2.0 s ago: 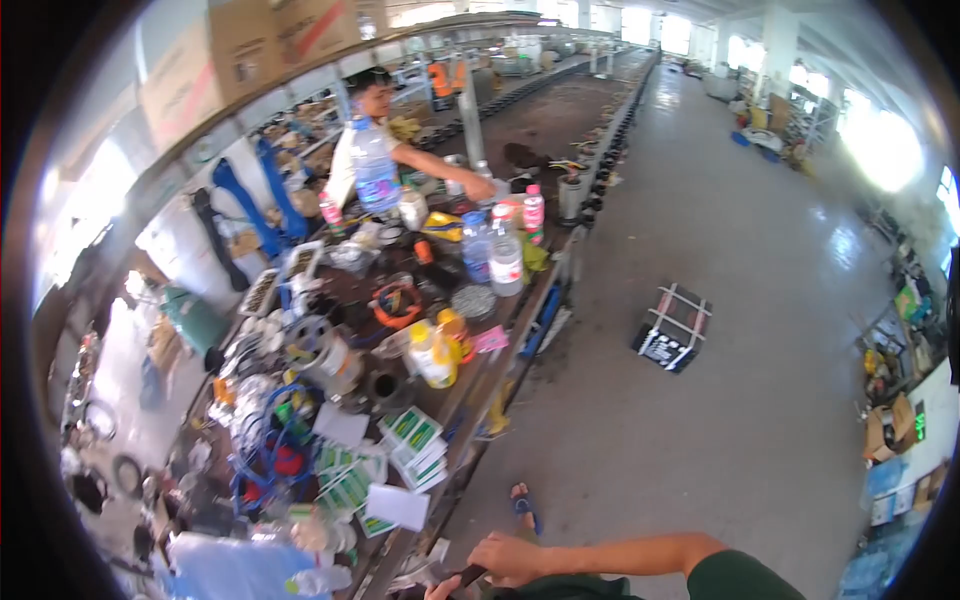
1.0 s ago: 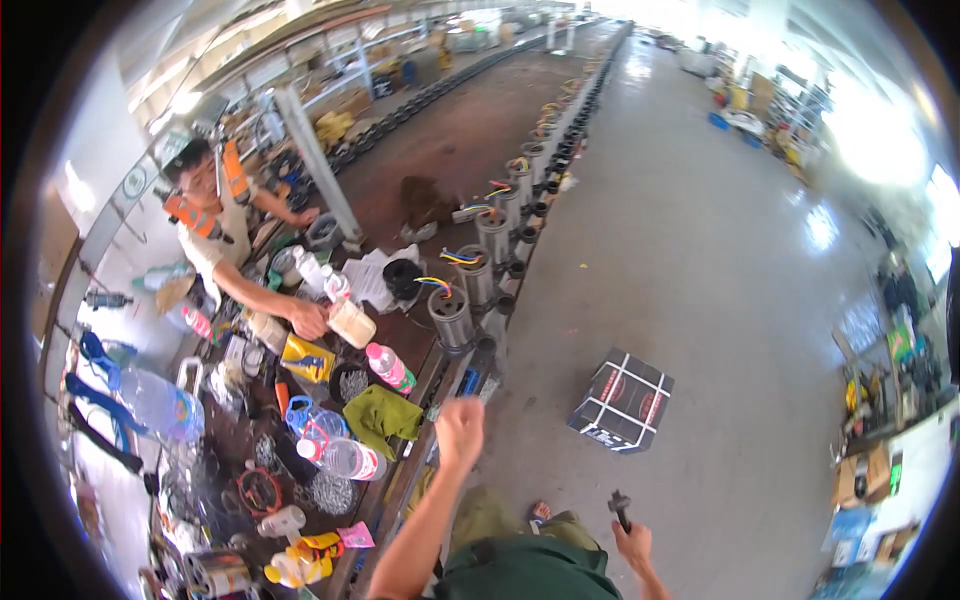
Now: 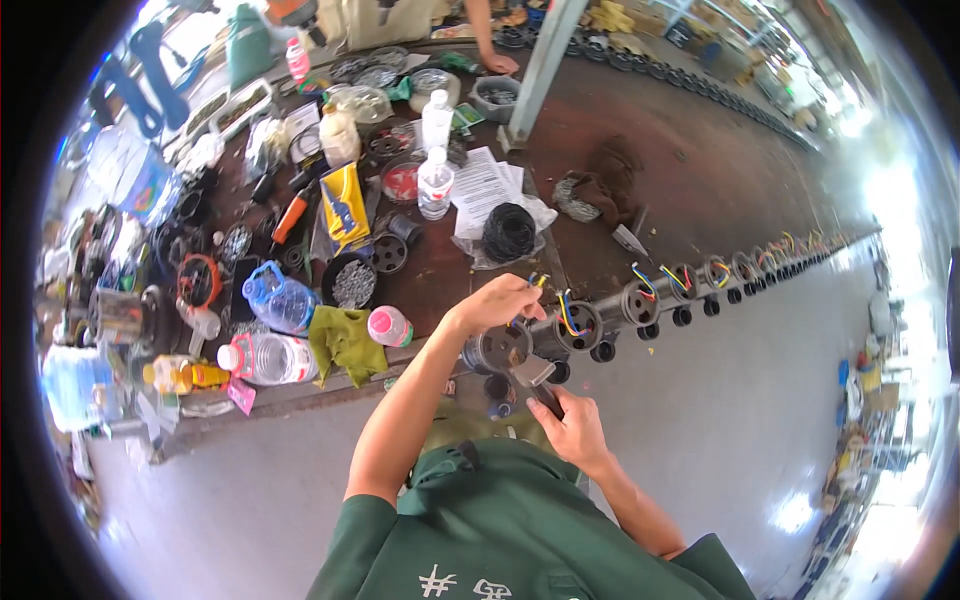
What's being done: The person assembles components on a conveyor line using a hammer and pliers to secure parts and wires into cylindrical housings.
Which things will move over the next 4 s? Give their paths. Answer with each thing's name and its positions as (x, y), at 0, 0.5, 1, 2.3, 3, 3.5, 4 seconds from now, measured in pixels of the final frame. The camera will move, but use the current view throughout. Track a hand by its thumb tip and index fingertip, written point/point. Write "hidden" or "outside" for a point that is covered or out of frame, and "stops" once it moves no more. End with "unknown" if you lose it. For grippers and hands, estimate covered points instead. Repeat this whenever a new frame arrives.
steel hammer with dark handle: (540, 385) (540, 362) (537, 351) (540, 342) (547, 329) (536, 343) (523, 352)
red, yellow and blue wire bundle: (531, 294) (515, 298) (509, 301) (511, 298) (512, 298) (502, 299) (498, 300)
left hand: (540, 292)/(526, 316) (527, 279)/(515, 306) (530, 275)/(522, 303) (525, 271)/(523, 297) (523, 272)/(523, 295) (511, 274)/(510, 299) (502, 274)/(499, 298)
right hand: (531, 402)/(544, 406) (536, 381)/(543, 383) (534, 369)/(547, 370) (535, 356)/(550, 358) (549, 349)/(561, 364) (533, 361)/(548, 370) (520, 372)/(535, 376)

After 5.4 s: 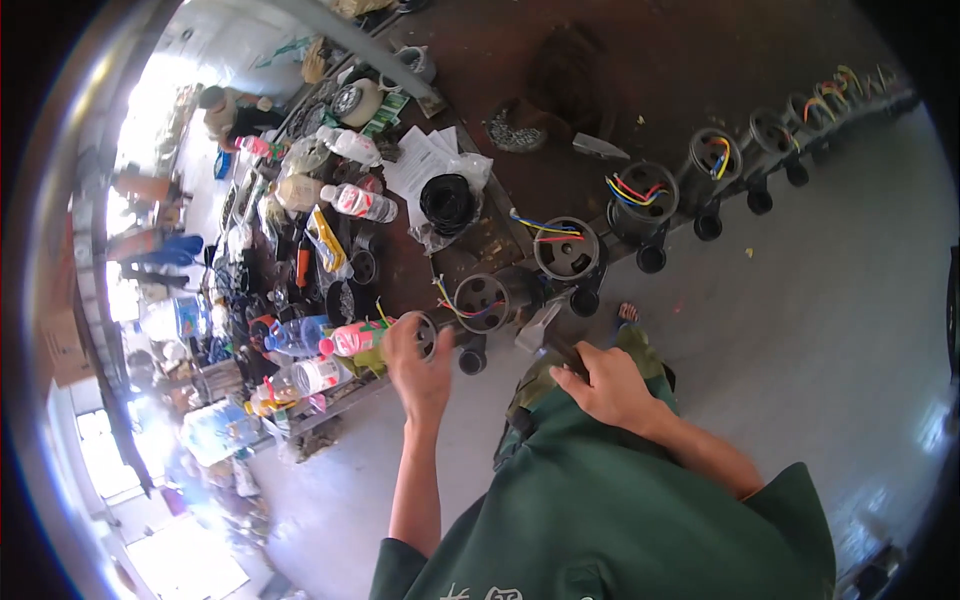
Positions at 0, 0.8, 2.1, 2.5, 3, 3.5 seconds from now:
steel hammer with dark handle: (555, 340) (534, 289) (513, 289) (509, 287) (510, 263) (518, 271)
red, yellow and blue wire bundle: (465, 307) (513, 316) (552, 296) (555, 294) (560, 283) (556, 286)
left hand: (449, 333)/(407, 313) (553, 342)/(545, 330) (575, 318)/(567, 300) stops
right hand: (555, 372)/(581, 371) (532, 318)/(554, 321) (510, 313)/(536, 310) (512, 314)/(536, 308) (514, 295)/(539, 302) (516, 303)/(539, 299)

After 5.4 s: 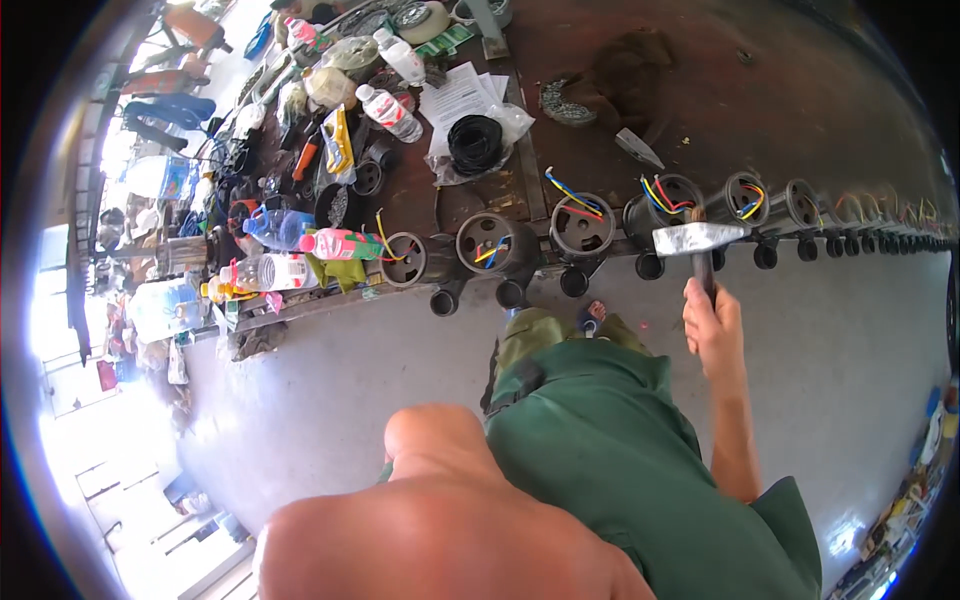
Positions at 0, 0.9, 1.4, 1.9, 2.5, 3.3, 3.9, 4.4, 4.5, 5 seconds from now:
steel hammer with dark handle: (702, 255) (556, 58) (582, 68) stops
steel hammer with wedge-shaped head: (642, 145) (642, 145) (642, 145) (642, 145) (643, 153) (639, 144) (726, 153) (605, 227) (606, 231) (603, 214)
red, yellow and blue wire bundle: (573, 198) (573, 198) (573, 198) (573, 198) (573, 198) (573, 198) (587, 171) (608, 166) stops
left hand: outside (495, 246)/(495, 282) outside (168, 531)/(154, 469) (157, 464)/(154, 409) (155, 436)/(157, 393) (617, 198)/(594, 205) (618, 172)/(605, 182) (616, 172)/(606, 184) (617, 164)/(611, 176)
right hand: (692, 281)/(693, 307) (545, 51)/(543, 60) (682, 125)/(660, 110) (684, 143)/(676, 124) (684, 153)/(678, 136) (675, 133)/(669, 129) (717, 209)/(732, 231) (621, 263)/(639, 264) (625, 269)/(644, 270) (644, 251)/(661, 256)

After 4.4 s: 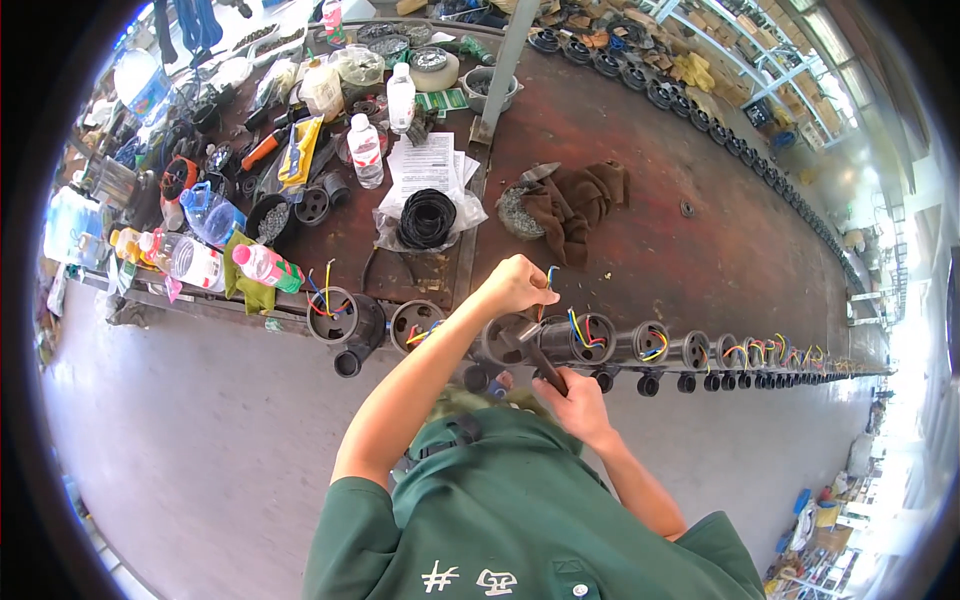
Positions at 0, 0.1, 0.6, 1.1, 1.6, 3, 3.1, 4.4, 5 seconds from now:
steel hammer with wedge-shaped head: (537, 351) (537, 353) (559, 340) (560, 338) (546, 354) (453, 330) (472, 345) (535, 333) (519, 345)
red, yellow and blue wire bundle: (546, 291) (543, 292) (542, 286) (542, 283) (539, 291) (480, 285) (478, 287) (506, 274) (510, 277)
left hand: (552, 298)/(536, 303) (551, 298)/(536, 305) (553, 291)/(543, 298) (551, 289)/(543, 300) (550, 289)/(540, 299) (494, 265)/(478, 277) (494, 262)/(478, 274) (519, 271)/(511, 284) (526, 273)/(516, 285)
right hand: (536, 380)/(546, 381) (535, 384)/(548, 386) (558, 375)/(568, 379) (559, 375)/(569, 387) (548, 383)/(558, 387) (508, 388)/(519, 394) (510, 378)/(519, 383) (552, 370)/(561, 382) (532, 379)/(548, 386)

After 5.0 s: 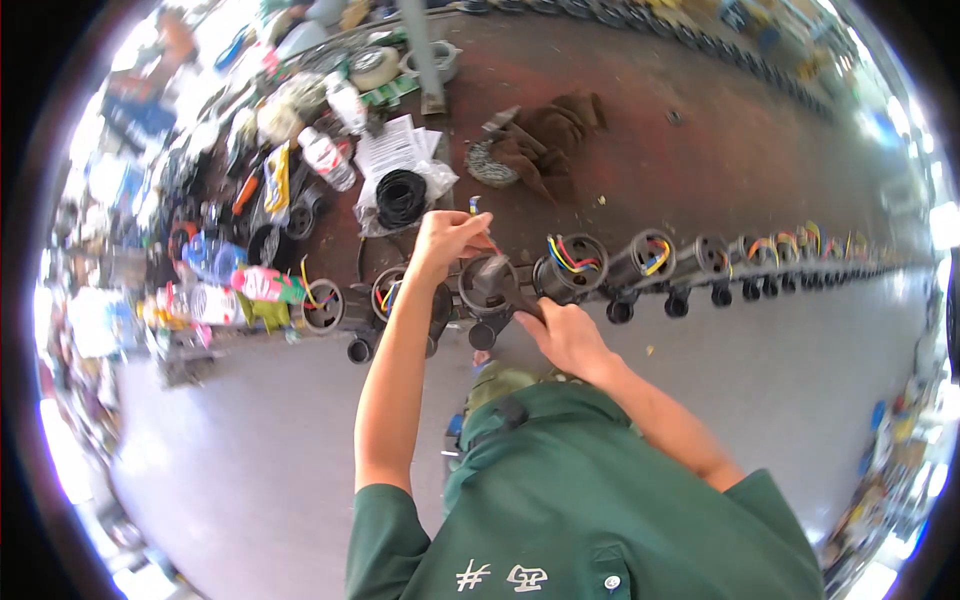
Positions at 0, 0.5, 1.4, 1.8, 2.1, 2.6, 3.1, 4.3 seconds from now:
steel hammer with wedge-shaped head: (507, 289) (462, 292) (669, 273) (649, 270) (627, 262) (618, 257) (603, 252) (604, 260)
red, yellow and blue wire bundle: (477, 225) (455, 247) (478, 252) stops
red, yellow and blue wire bundle: (569, 256) (569, 256) (569, 256) (581, 266) (570, 268) (587, 276) (584, 284) (587, 290)
left hand: (487, 215)/(485, 230) (457, 215)/(454, 234) (572, 288)/(568, 257) (572, 277)/(560, 262) (576, 296)/(560, 268) (579, 286)/(565, 281) (593, 288)/(588, 310) (597, 279)/(593, 313)
right hand: (520, 318)/(544, 323) (485, 340)/(502, 338) (664, 318)/(666, 334) (649, 311)/(651, 332) (632, 305)/(635, 324) (627, 301)/(631, 314) (619, 291)/(624, 303) (617, 290)/(627, 301)

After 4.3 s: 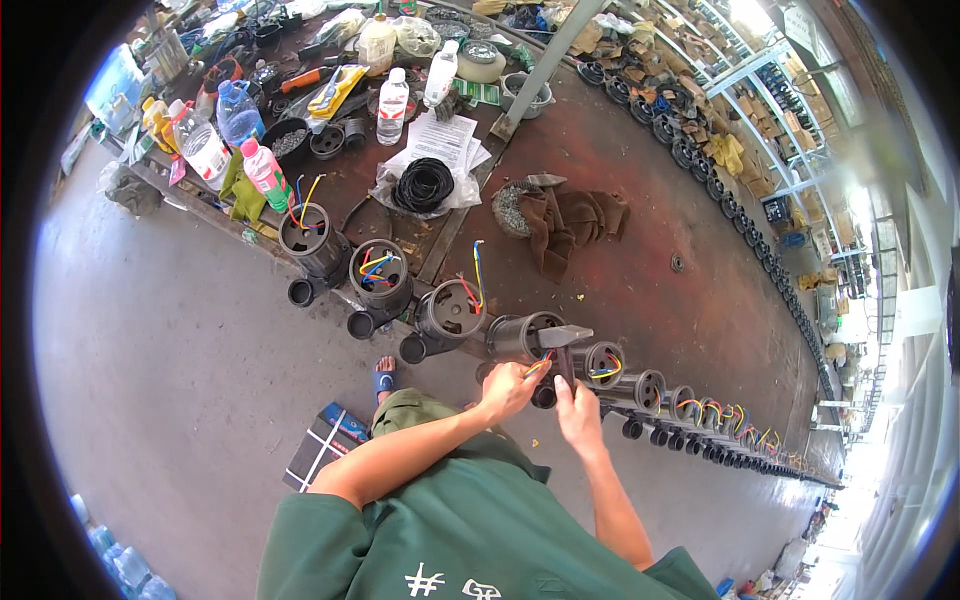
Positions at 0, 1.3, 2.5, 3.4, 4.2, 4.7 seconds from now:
steel hammer with wedge-shaped head: (562, 348) (565, 347) (669, 389) (639, 366) (610, 368) (614, 371)
red, yellow and blue wire bundle: (538, 364) (538, 366) (550, 349) stops
red, yellow and blue wire bundle: (606, 366) (606, 366) (612, 364) (594, 328) (603, 335) (605, 336)
left hand: (548, 360)/(525, 386) (548, 363)/(527, 387) (616, 394)/(604, 377) (604, 323)/(592, 331) stops
right hand: (560, 379)/(561, 392) (564, 380)/(569, 388) (648, 418)/(635, 431) (632, 401)/(617, 414) (610, 395)/(603, 415) (614, 399)/(604, 422)

